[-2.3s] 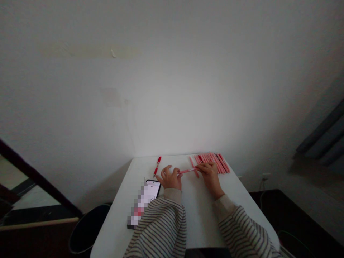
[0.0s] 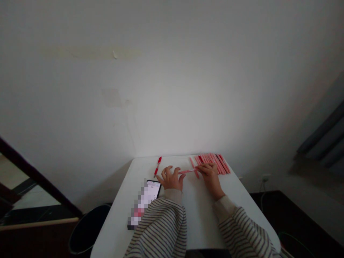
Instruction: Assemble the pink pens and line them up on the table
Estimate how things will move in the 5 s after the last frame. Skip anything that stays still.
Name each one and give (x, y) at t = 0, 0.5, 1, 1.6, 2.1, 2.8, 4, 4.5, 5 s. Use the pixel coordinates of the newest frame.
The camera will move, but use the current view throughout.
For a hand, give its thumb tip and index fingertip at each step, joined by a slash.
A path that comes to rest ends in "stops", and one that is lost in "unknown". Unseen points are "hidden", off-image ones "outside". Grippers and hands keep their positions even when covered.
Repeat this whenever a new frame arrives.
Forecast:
pink pen barrel: (192, 170) (192, 170) (192, 170) (193, 170) (193, 170) (196, 168) (202, 166) stops
white pen refill: hidden hidden hidden hidden hidden (187, 169) (188, 168) (187, 167) (180, 164)
left hand: (182, 174)/(180, 170) (180, 173)/(180, 173) (181, 175)/(179, 171) (180, 173)/(179, 173) (180, 174)/(180, 173) (178, 173)/(178, 173) (174, 173)/(175, 172) (174, 173)/(175, 172) (174, 172)/(172, 173)
right hand: (198, 169)/(195, 167) (198, 168)/(195, 167) (198, 169)/(195, 167) (198, 169)/(195, 167) (198, 169)/(195, 167) (201, 167)/(198, 165) (207, 166)/(202, 164) (209, 166)/(205, 163) (210, 166)/(205, 163)

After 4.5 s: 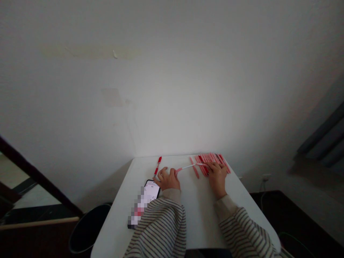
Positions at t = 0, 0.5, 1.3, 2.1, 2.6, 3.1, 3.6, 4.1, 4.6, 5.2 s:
pink pen barrel: (203, 164) (203, 164) (202, 165) (197, 167) (191, 172) (190, 174) (190, 174) (191, 172) stops
white pen refill: (187, 167) (180, 164) (177, 166) stops
left hand: (174, 172)/(175, 172) (174, 172)/(172, 173) (175, 176)/(171, 175) (182, 176)/(181, 172) (183, 179)/(183, 175) (184, 179)/(184, 176) (185, 178)/(185, 177) (182, 177)/(182, 176) (180, 175)/(180, 177) (180, 175)/(179, 176)
right hand: (209, 165)/(205, 163) (210, 166)/(205, 163) (208, 166)/(204, 163) (201, 167)/(199, 165) (196, 171)/(194, 169) (196, 172)/(192, 170) (195, 172)/(192, 170) (197, 170)/(195, 168) stops

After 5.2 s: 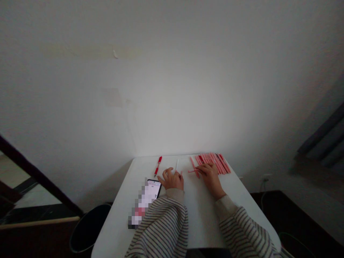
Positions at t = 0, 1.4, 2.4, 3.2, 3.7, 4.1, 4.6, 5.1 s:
left hand: (180, 174)/(180, 176) (186, 178)/(186, 177) (187, 179)/(187, 178) (185, 178)/(186, 178) (184, 178)/(184, 178) (184, 178)/(184, 177) (183, 177)/(183, 176) (181, 175)/(180, 174)
right hand: (198, 170)/(196, 167) (196, 172)/(193, 170) (199, 168)/(197, 166) (199, 168)/(198, 166) (201, 166)/(200, 163) (200, 166)/(200, 165) (195, 166)/(195, 164) (191, 167)/(190, 167)

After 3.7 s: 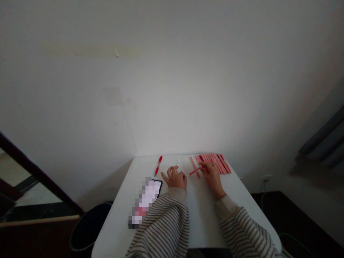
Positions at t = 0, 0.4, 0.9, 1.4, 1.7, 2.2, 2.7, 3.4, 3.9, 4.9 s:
pink pen barrel: (195, 171) (194, 173) (192, 174) stops
white pen refill: (177, 163) (177, 163) (177, 163) (177, 163) (177, 163) (177, 163) (177, 163) (176, 164) (189, 167) (191, 168)
pink pen grip section: hidden hidden hidden hidden hidden hidden hidden (174, 171) (184, 171) (183, 171)
left hand: (184, 178)/(185, 177) (185, 178)/(185, 177) (183, 176)/(183, 176) (182, 175)/(181, 174) (181, 175)/(179, 172) (174, 172)/(173, 171) (173, 173)/(172, 174) (175, 171)/(172, 173) (181, 173)/(180, 173) (178, 173)/(179, 173)
right hand: (201, 166)/(200, 163) (200, 166)/(200, 165) (196, 166)/(195, 164) (191, 167)/(190, 166) (192, 168)/(190, 167) (194, 169)/(191, 166) (196, 170)/(194, 167) (197, 169)/(196, 168) (197, 169)/(194, 162) (199, 169)/(196, 167)

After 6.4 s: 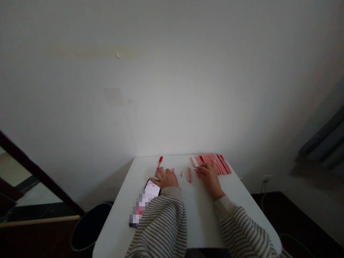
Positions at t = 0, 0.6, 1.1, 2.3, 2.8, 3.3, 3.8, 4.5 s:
white pen refill: (193, 168) (193, 169) (191, 172) (193, 170) (192, 170) (191, 170) (190, 172) (179, 167)
left hand: (172, 169)/(169, 172) (181, 172)/(179, 170) (183, 175)/(184, 173) (175, 173)/(175, 174) (175, 174)/(175, 174) (182, 176)/(181, 172) (184, 176)/(184, 175) (175, 173)/(174, 172)

